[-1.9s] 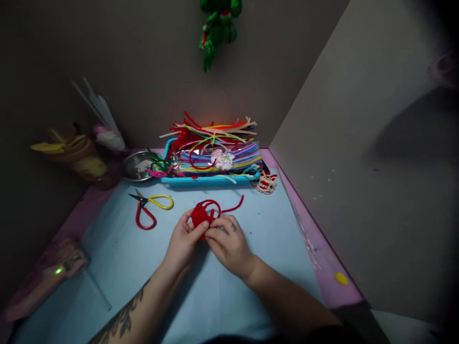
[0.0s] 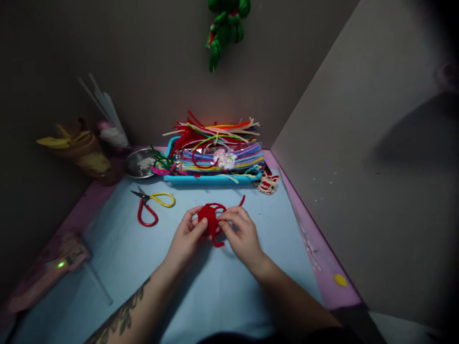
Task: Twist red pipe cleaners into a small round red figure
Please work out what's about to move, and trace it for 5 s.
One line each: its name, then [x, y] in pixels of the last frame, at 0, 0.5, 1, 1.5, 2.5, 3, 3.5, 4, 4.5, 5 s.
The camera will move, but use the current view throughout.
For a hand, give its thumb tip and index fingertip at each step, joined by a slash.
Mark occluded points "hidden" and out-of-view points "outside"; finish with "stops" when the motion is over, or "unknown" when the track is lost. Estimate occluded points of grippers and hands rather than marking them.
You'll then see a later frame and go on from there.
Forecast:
left hand: [210, 218]/[206, 210] [213, 219]/[207, 211] [213, 221]/[207, 212] [214, 222]/[207, 211] [214, 221]/[204, 211] [217, 223]/[206, 212] [212, 220]/[205, 209] [214, 221]/[210, 221] [213, 220]/[211, 220] [215, 222]/[214, 221]

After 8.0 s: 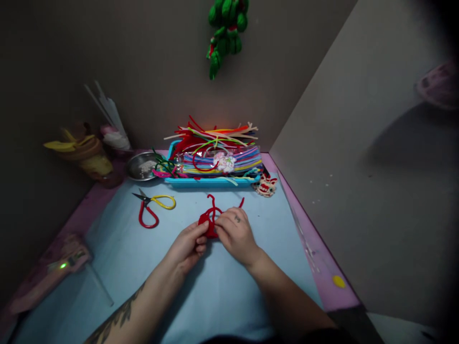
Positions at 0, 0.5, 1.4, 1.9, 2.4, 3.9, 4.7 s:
round red pipe cleaner figure: [209, 223] [208, 223] [205, 218] [204, 216] [210, 219] [211, 223] [220, 210]
left hand: [212, 223]/[205, 226] [213, 223]/[207, 225] [206, 221]/[203, 223] [211, 220]/[205, 221] [218, 228]/[210, 221] [221, 235]/[209, 222] [204, 217]/[193, 208]
right hand: [219, 226]/[213, 225] [218, 226]/[212, 227] [214, 227]/[210, 227] [216, 225]/[214, 224] [220, 223]/[222, 228] [219, 223]/[221, 225] [229, 209]/[229, 215]

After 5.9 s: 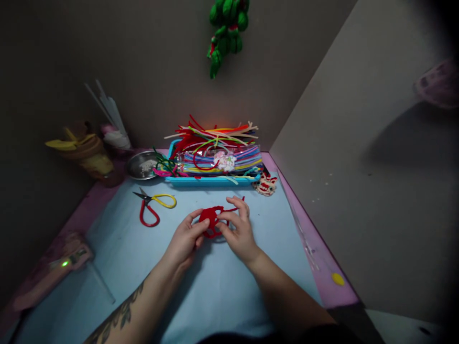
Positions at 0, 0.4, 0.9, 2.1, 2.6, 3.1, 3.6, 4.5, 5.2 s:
left hand: [212, 219]/[204, 212] [214, 221]/[205, 212] [219, 226]/[204, 208] [211, 220]/[199, 200] [220, 230]/[206, 206] [220, 232]/[207, 210] [222, 238]/[211, 213] [216, 228]/[207, 205] [205, 218]/[199, 207]
right hand: [220, 222]/[218, 217] [221, 221]/[217, 223] [218, 223]/[217, 220] [220, 219]/[222, 223] [216, 224]/[219, 227] [219, 223]/[221, 223] [227, 219]/[218, 217] [226, 223]/[220, 222] [213, 231]/[211, 228]

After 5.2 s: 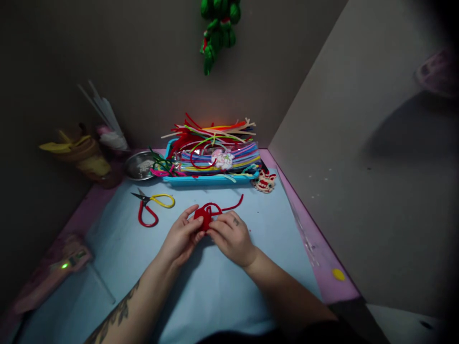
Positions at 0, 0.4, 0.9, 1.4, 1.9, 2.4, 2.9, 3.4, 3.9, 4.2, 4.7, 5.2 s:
round red pipe cleaner figure: [204, 217] [203, 214] [203, 213] [208, 216] [205, 216] [204, 223] [202, 216] [208, 225] [207, 228] [206, 224] [205, 216] [202, 216]
left hand: [203, 218]/[197, 207] [202, 216]/[193, 204] [206, 216]/[194, 204] [211, 220]/[201, 206] [207, 218]/[197, 206] [202, 219]/[198, 213] [206, 218]/[195, 208] [204, 219]/[201, 214] [206, 220]/[202, 216] [205, 218]/[199, 213] [210, 221]/[200, 209] [208, 220]/[196, 209]
right hand: [211, 231]/[209, 228] [216, 229]/[215, 233] [217, 222]/[219, 221] [218, 221]/[220, 217] [219, 223]/[213, 212] [213, 225]/[205, 216] [217, 223]/[207, 214] [213, 226]/[204, 214] [211, 227]/[201, 215] [214, 225]/[204, 212] [218, 223]/[206, 216] [214, 229]/[205, 217]

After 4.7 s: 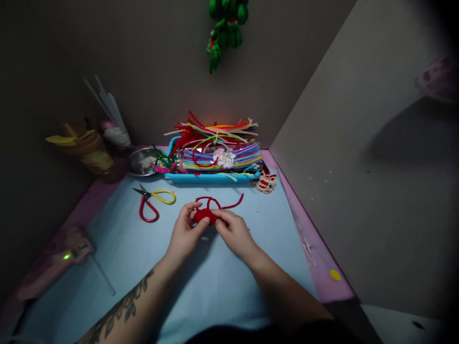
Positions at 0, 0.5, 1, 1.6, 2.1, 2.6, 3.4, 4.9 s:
round red pipe cleaner figure: [206, 213] [203, 212] [202, 213] [205, 215] [206, 215] [209, 219] [215, 207] [210, 213]
right hand: [218, 221]/[207, 213] [214, 226]/[205, 214] [215, 227]/[206, 218] [217, 225]/[209, 221] [217, 219]/[216, 224] [217, 219]/[214, 217] [223, 210]/[222, 214] [217, 215]/[215, 219]

